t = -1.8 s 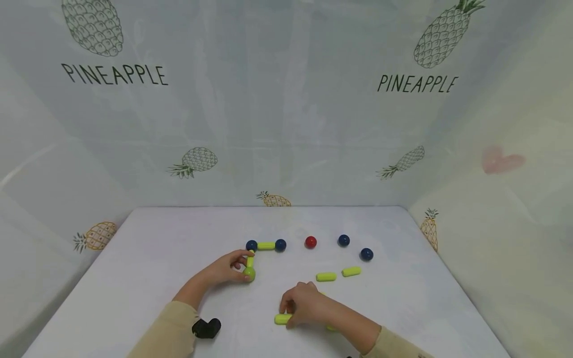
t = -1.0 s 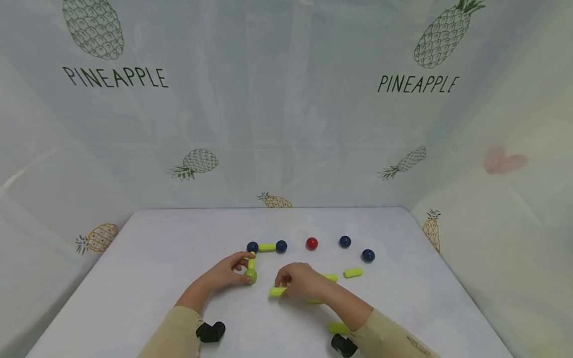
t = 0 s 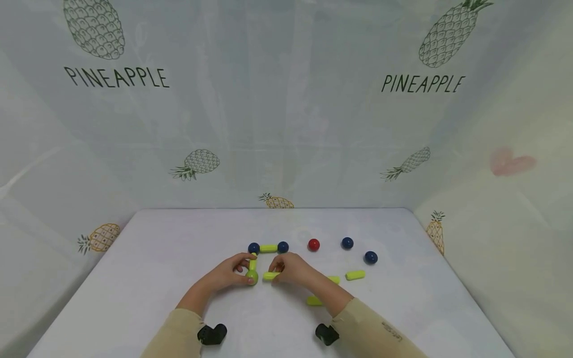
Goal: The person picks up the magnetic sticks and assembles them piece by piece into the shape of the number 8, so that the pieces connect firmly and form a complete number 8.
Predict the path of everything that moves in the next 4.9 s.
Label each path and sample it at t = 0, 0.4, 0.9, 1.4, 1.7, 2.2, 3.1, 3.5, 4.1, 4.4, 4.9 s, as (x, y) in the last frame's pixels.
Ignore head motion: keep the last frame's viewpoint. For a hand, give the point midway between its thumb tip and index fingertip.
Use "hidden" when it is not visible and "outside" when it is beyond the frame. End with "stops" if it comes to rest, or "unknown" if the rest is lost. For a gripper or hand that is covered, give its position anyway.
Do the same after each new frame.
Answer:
right hand: (271, 282) (268, 282) (266, 284) (266, 283) (268, 281) (285, 267) (310, 251) (313, 248) (313, 247) (313, 248) (309, 254)

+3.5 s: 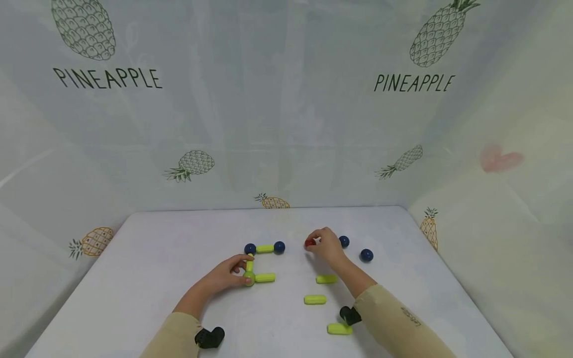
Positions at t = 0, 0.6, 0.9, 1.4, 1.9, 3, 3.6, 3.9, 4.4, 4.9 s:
red magnetic ball: (310, 244) (310, 243) (310, 244) (307, 249) (300, 259) (288, 272) (283, 276) stops
right hand: (309, 248) (309, 246) (309, 248) (305, 253) (298, 263) (285, 279) (279, 283) (278, 283) (279, 281) (288, 285)

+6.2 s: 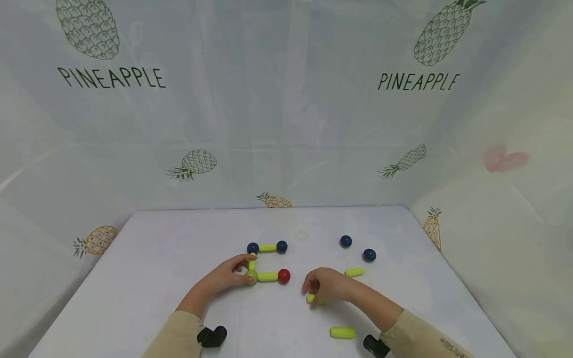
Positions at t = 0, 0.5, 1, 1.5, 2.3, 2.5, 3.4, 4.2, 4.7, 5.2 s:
lime green magnetic stick: (318, 298) (317, 299) (312, 293) (302, 281) (289, 260) (287, 259) stops
right hand: (309, 306) (310, 307) (306, 301) (296, 289) (282, 264) (281, 262) (279, 256) (280, 257) stops

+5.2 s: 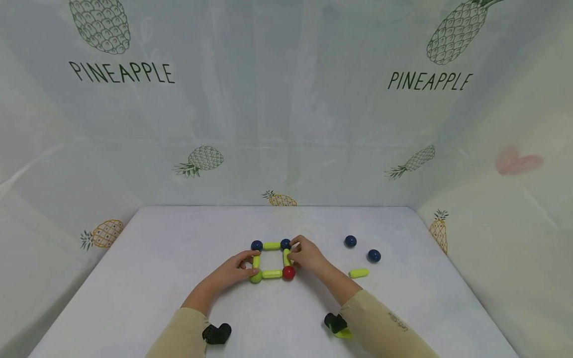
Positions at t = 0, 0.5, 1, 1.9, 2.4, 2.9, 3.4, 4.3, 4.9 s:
lime green magnetic stick: (346, 333) (346, 333) (346, 333) (346, 333) (346, 333) (345, 332) (346, 333) (326, 311) (300, 300)
right hand: (289, 255) (295, 263) (306, 278) (335, 315) (339, 330) (343, 339) (345, 343) (325, 317) (298, 306)

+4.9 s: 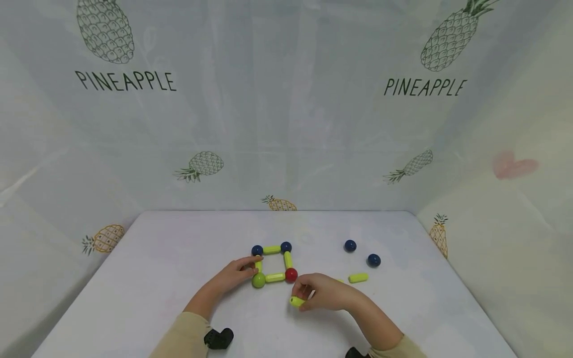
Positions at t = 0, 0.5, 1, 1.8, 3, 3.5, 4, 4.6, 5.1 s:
lime green magnetic stick: (299, 303) (282, 291) (271, 289) (263, 295) stops
right hand: (297, 309) (277, 294) (267, 290) (261, 295) (257, 298) (260, 300) (274, 287) (299, 269) (323, 265)

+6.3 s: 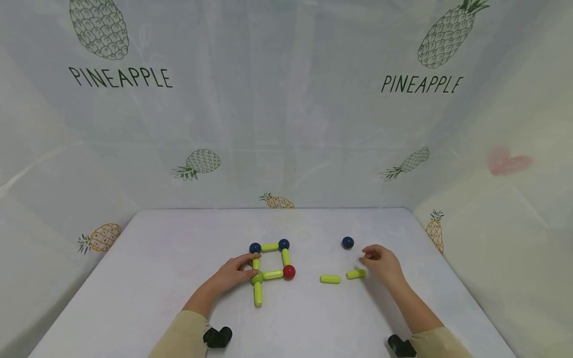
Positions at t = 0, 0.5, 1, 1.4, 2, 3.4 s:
dark blue magnetic ball: (371, 257) (371, 256) (370, 256) (370, 255) (366, 257) (321, 271)
right hand: (366, 260) (373, 261) (373, 258) (373, 259) (367, 260) (320, 276)

